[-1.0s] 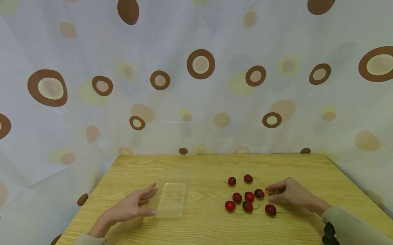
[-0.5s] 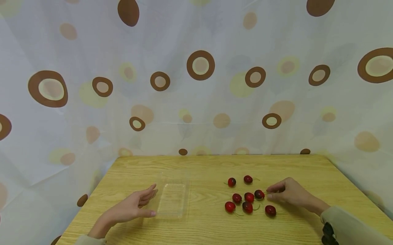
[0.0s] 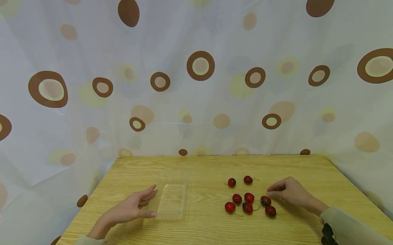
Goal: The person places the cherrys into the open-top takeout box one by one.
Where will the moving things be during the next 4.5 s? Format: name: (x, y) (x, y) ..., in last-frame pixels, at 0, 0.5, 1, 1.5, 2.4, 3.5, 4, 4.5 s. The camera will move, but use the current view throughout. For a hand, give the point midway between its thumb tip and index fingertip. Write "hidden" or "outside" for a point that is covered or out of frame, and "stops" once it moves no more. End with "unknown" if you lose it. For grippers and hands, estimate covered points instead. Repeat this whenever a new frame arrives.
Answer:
red cherry: (265, 201) (267, 198) (259, 193) (233, 187) (185, 181) (176, 192) (176, 189) (176, 189)
right hand: (269, 190) (268, 185) (262, 179) (237, 174) (193, 169) (179, 177) (191, 167) (230, 161)

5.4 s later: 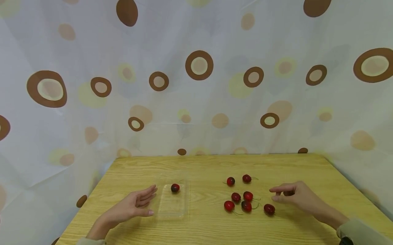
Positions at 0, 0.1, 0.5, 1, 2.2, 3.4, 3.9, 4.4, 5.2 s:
red cherry: (269, 209) (269, 209) (269, 209) (269, 209) (269, 209) (270, 210) (268, 205) (245, 193) (191, 186)
right hand: (273, 190) (276, 195) (282, 207) (282, 211) (283, 212) (281, 209) (281, 204) (258, 192) (206, 183)

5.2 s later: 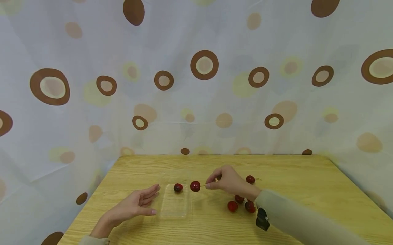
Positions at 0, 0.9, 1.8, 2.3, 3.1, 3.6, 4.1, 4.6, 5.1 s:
red cherry: (195, 186) (168, 186) (171, 196) stops
right hand: (210, 183) (184, 184) (186, 179) (216, 167) (258, 169) (259, 174) (259, 176) stops

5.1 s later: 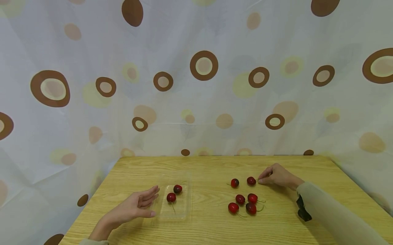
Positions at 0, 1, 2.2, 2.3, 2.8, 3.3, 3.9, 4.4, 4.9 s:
red cherry: (251, 181) (240, 176) (182, 187) (179, 187) (169, 194) (163, 198) (168, 205) stops
right hand: (260, 179) (251, 172) (197, 182) (193, 183) (184, 189) (178, 191) (185, 182) (218, 172) (250, 179)

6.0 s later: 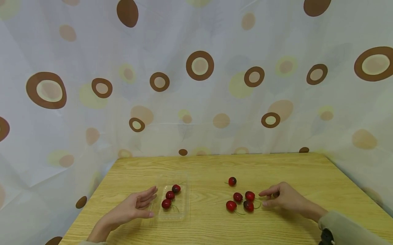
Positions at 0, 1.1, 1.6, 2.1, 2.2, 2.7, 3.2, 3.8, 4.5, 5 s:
red cherry: (250, 196) (250, 196) (250, 196) (249, 189) (246, 187) (224, 181) (196, 178) (174, 179) (167, 183) (166, 189)
right hand: (263, 196) (259, 194) (259, 193) (259, 187) (256, 185) (234, 178) (209, 174) (187, 176) (179, 180) (182, 175)

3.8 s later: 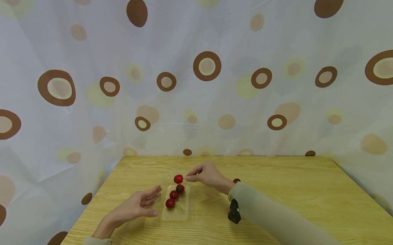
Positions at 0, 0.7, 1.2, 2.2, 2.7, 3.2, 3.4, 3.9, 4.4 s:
red cherry: (179, 179) (171, 182) (171, 189) stops
right hand: (191, 176) (184, 180) (186, 175) (235, 168) (256, 184) (254, 190) (253, 191) (252, 194) (252, 195)

